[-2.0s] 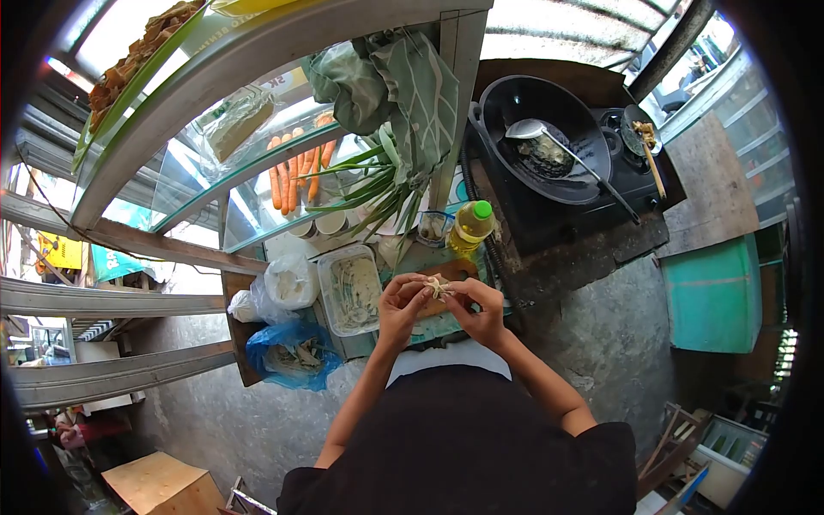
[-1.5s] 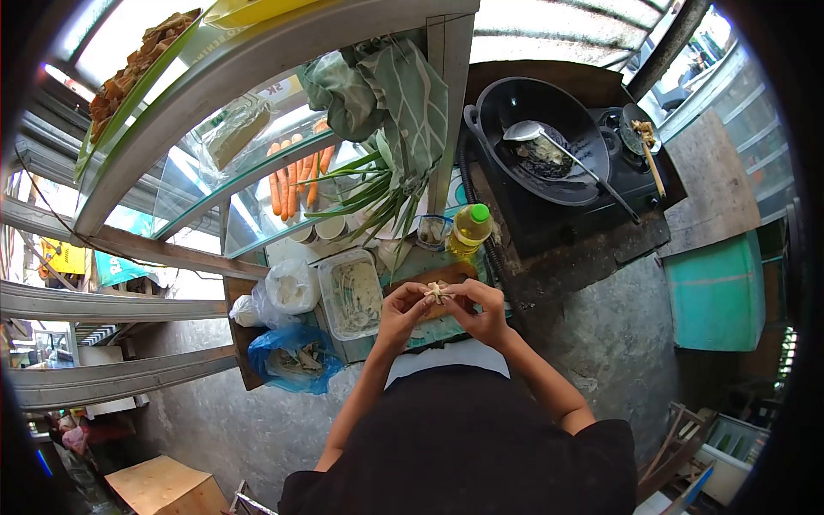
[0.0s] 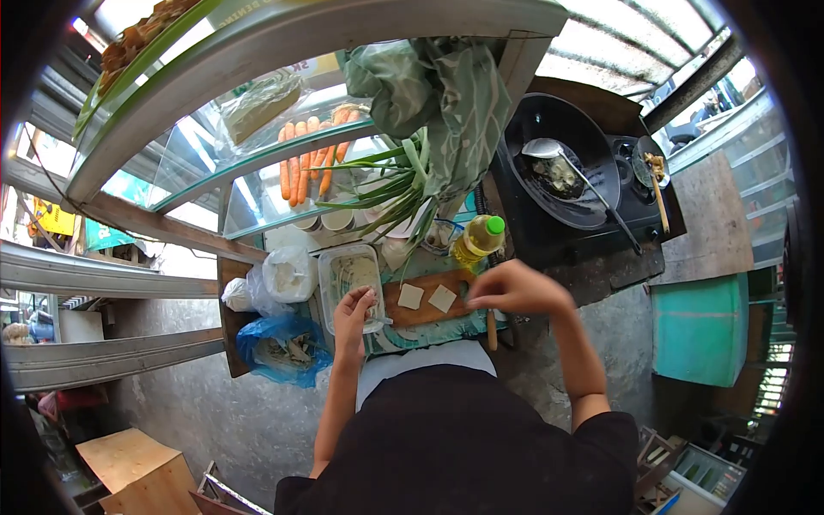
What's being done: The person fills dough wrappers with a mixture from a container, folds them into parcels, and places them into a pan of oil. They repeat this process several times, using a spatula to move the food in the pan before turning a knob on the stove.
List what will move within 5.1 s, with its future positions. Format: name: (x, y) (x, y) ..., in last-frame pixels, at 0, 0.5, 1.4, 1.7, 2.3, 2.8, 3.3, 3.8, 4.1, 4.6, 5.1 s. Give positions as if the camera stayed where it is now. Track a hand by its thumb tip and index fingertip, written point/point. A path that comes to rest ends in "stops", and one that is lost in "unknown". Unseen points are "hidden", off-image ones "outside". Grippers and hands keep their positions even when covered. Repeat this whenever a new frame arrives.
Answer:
folded dough parcel: hidden hidden hidden hidden (419, 313) (437, 304) (452, 324) (456, 324) (459, 320) (463, 307) (477, 296)
left hand: (370, 294)/(369, 288) (326, 324)/(327, 320) (316, 320)/(318, 317) (328, 313)/(330, 308) (410, 321)/(415, 302) (425, 310)/(423, 301) (441, 332)/(418, 269) (447, 332)/(424, 268) (451, 328)/(434, 264) (455, 312)/(438, 258) (468, 304)/(452, 251)
right hand: (479, 306)/(479, 302) (374, 214)/(384, 218) (377, 225)/(388, 220) (392, 228)/(393, 232) (439, 309)/(427, 312) (453, 322)/(456, 304) (463, 335)/(467, 321) (464, 334)/(468, 318) (469, 328)/(470, 312) (472, 320)/(474, 303) (486, 305)/(486, 298)

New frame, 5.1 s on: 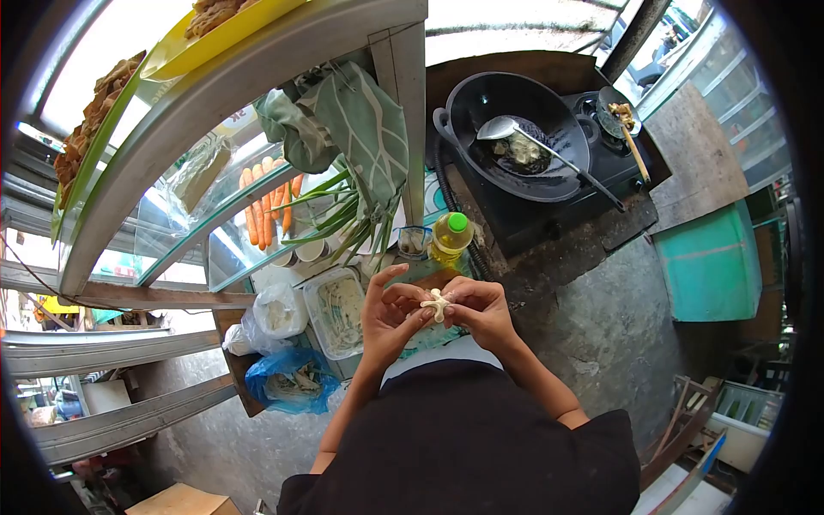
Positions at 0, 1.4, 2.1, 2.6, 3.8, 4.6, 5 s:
folded dough parcel: hidden hidden hidden hidden (378, 325) (408, 315) (425, 346)
left hand: (430, 314)/(403, 265) (397, 301)/(380, 277) (314, 352)/(316, 345) (285, 362)/(287, 357) (366, 329)/(369, 312) (400, 326)/(399, 318) (414, 352)/(410, 342)
right hand: (449, 311)/(447, 304) (567, 103)/(568, 105) (349, 251)/(350, 248) (322, 254)/(322, 252) (378, 311)/(374, 317) (422, 320)/(420, 313) (436, 351)/(432, 340)

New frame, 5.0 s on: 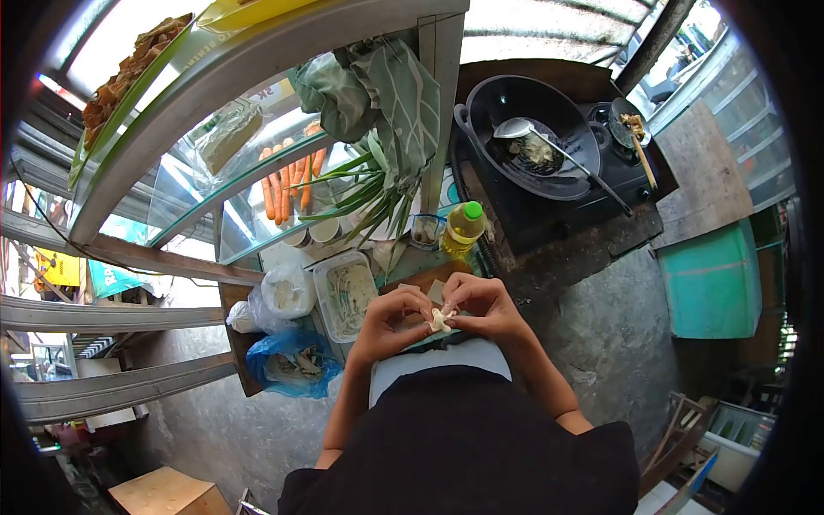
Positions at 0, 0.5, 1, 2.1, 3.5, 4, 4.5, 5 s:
folded dough parcel: (440, 319) (442, 326) (477, 283) (536, 123) hidden hidden hidden hidden
left hand: (429, 326)/(426, 315) (433, 336)/(430, 324) (448, 320)/(441, 280) (387, 291)/(375, 281) (304, 331)/(309, 330) (280, 337)/(285, 336) (315, 312)/(321, 309) (369, 314)/(374, 310)
right hand: (451, 325)/(448, 313) (450, 332)/(447, 320) (490, 289)/(479, 279) (539, 119)/(540, 117) (366, 226)/(371, 225) (355, 211)/(359, 209) (376, 243)/(379, 239) (397, 311)/(394, 303)

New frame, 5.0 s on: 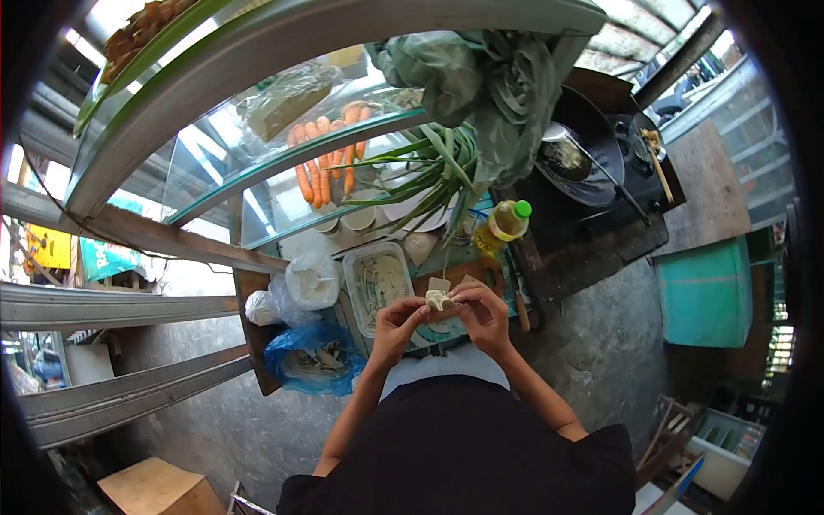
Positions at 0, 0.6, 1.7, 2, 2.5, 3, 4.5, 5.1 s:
folded dough parcel: (436, 300) (484, 317) (638, 351) (645, 348) (640, 301) (652, 171) hidden hidden
left hand: (424, 309)/(427, 305) (468, 320)/(473, 314) (632, 354)/(634, 346) (638, 353)/(642, 344) (632, 310)/(629, 290) (599, 287)/(590, 266) (552, 278)/(541, 269) (574, 283)/(570, 276)
right hand: (457, 306)/(456, 299) (493, 330)/(501, 324) (639, 357)/(648, 348) (646, 354)/(653, 344) (640, 309)/(644, 300) (659, 178)/(656, 172) (608, 131)/(608, 127) (634, 209)/(638, 204)

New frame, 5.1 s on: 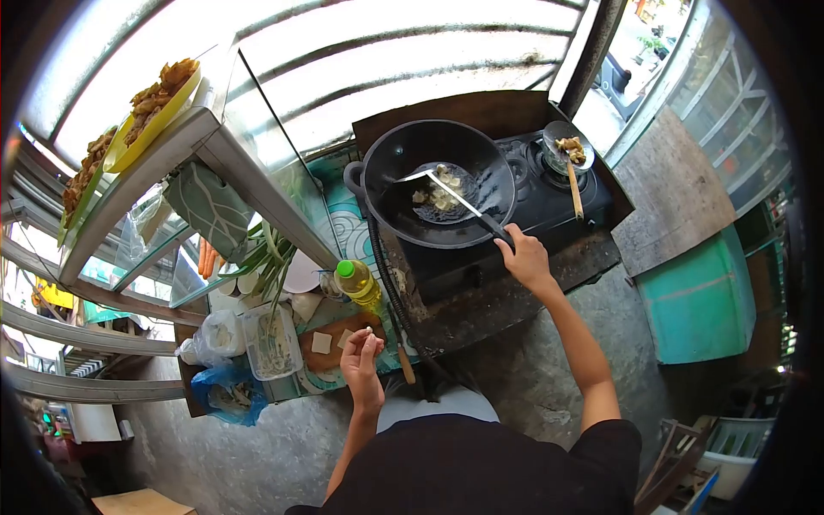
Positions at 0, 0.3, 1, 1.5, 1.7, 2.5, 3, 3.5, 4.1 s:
metal spatula with black handle: (460, 200) (478, 184) (465, 204) (477, 196) (473, 185) (467, 199) stops
left hand: (371, 339)/(370, 331) (372, 346)/(373, 340) (370, 347)/(371, 341) (369, 346)/(370, 341) (374, 342)/(376, 338) (376, 343)/(380, 339) (361, 352)/(363, 348) (353, 367)/(357, 362) (347, 382)/(350, 379)
right hand: (500, 241)/(509, 233) (504, 232)/(515, 230) (512, 254)/(521, 243) (522, 238)/(530, 229) (506, 230)/(515, 224) (479, 294)/(490, 288) (477, 279)/(483, 280) (478, 288)/(479, 279) (481, 286)/(485, 276)

